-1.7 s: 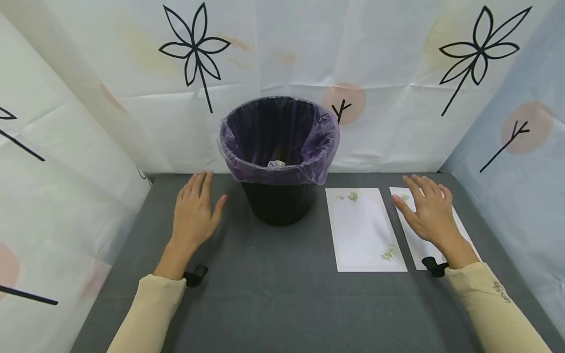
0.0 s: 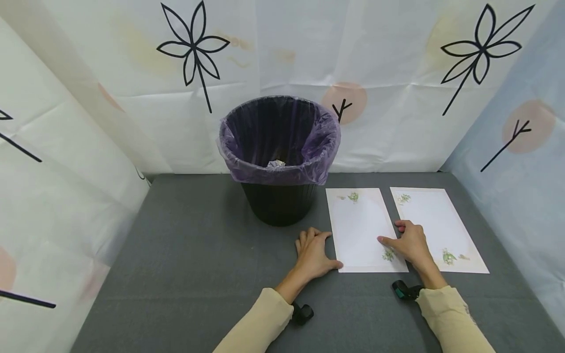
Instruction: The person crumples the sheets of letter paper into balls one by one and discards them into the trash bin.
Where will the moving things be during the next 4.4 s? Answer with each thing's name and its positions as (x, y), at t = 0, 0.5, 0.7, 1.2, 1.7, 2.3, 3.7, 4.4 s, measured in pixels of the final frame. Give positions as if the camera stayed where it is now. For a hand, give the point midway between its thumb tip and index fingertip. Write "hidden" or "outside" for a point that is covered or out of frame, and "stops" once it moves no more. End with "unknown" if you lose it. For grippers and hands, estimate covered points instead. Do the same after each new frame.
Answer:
white floral letter paper: (365, 228) (365, 227) (364, 226) (364, 221) (371, 232) (373, 237) (367, 237) (368, 243)
left hand: (336, 249) (339, 250) (337, 249) (332, 228) (335, 231) (338, 234) (323, 221) (330, 220)
right hand: (390, 232) (391, 231) (393, 228) (394, 224) (398, 227) (403, 237) (426, 210) (398, 234)

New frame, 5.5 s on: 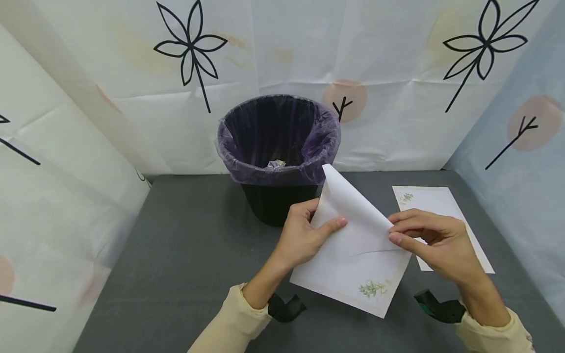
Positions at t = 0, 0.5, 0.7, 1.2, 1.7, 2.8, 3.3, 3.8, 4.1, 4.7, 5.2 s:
white floral letter paper: (356, 245) (350, 251) (349, 256) (346, 259) (354, 265) (341, 256) (339, 261) (338, 255) (338, 265) (337, 213) (345, 224)
left hand: (344, 219) (343, 221) (343, 225) (346, 235) (331, 237) (329, 227) (331, 230) (340, 235) (336, 233) (312, 221) (314, 222)
right hand: (393, 237) (385, 240) (379, 240) (378, 233) (384, 224) (374, 225) (364, 227) (360, 236) (356, 241) (378, 224) (378, 216)

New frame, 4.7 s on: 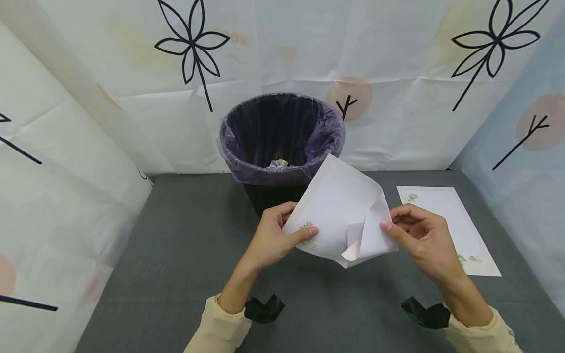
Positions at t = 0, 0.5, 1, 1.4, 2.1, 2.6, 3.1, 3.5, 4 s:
white floral letter paper: (341, 214) (349, 226) (350, 244) (350, 241) (351, 201) (352, 205) (356, 217) (356, 220) (351, 238)
left hand: (315, 222) (317, 224) (311, 225) (315, 213) (340, 219) (333, 215) (336, 220) (334, 217) (328, 217)
right hand: (383, 226) (383, 218) (390, 221) (378, 222) (386, 226) (376, 235) (370, 228) (370, 217) (371, 221)

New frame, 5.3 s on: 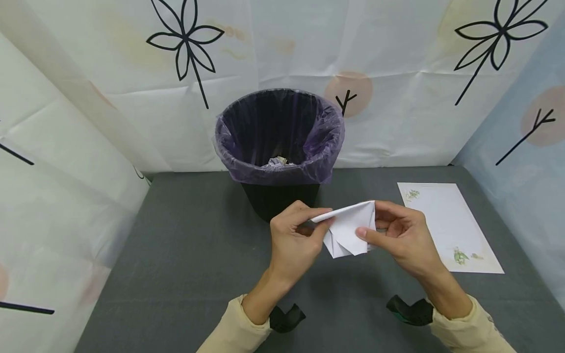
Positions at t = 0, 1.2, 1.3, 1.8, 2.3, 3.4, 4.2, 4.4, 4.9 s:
white floral letter paper: (347, 228) (347, 217) (347, 215) (358, 215) (361, 229) (333, 251) (338, 227) (341, 221) (340, 225)
left hand: (333, 216) (328, 205) (326, 203) (334, 209) (330, 233) (341, 222) (325, 202) (328, 208) (340, 231)
right hand: (359, 222) (356, 230) (356, 228) (366, 226) (373, 237) (332, 266) (342, 241) (348, 235) (343, 233)

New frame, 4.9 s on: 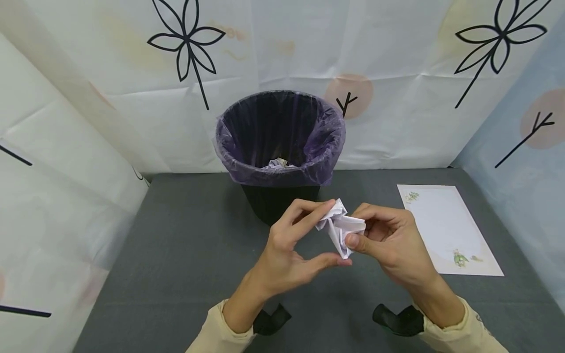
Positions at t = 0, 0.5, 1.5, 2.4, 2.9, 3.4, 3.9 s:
white floral letter paper: (341, 227) (333, 229) (333, 221) (339, 217) (337, 224) (335, 214) (334, 213)
left hand: (341, 234) (343, 230) (326, 210) (334, 217) (340, 224) (332, 215) (328, 213)
right hand: (344, 235) (342, 232) (343, 232) (346, 224) (342, 231) (342, 222) (337, 209)

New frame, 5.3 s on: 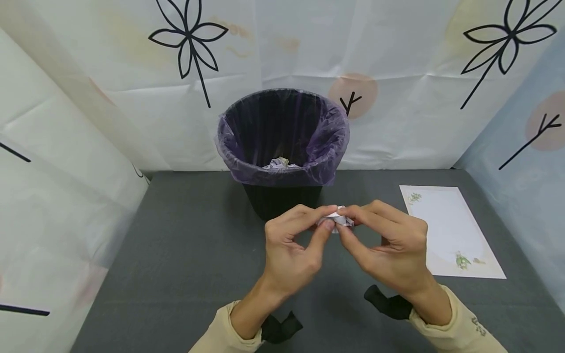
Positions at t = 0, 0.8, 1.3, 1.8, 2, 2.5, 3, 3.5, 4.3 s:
white floral letter paper: (336, 220) (330, 208) (334, 214) (334, 215) (335, 220) (334, 218) (330, 206) (313, 140) hidden
left hand: (334, 216) (323, 208) (330, 215) (330, 218) (331, 225) (330, 219) (327, 205) (309, 140) unknown
right hand: (341, 219) (340, 213) (343, 220) (344, 222) (345, 218) (339, 220) (338, 210) (322, 140) unknown

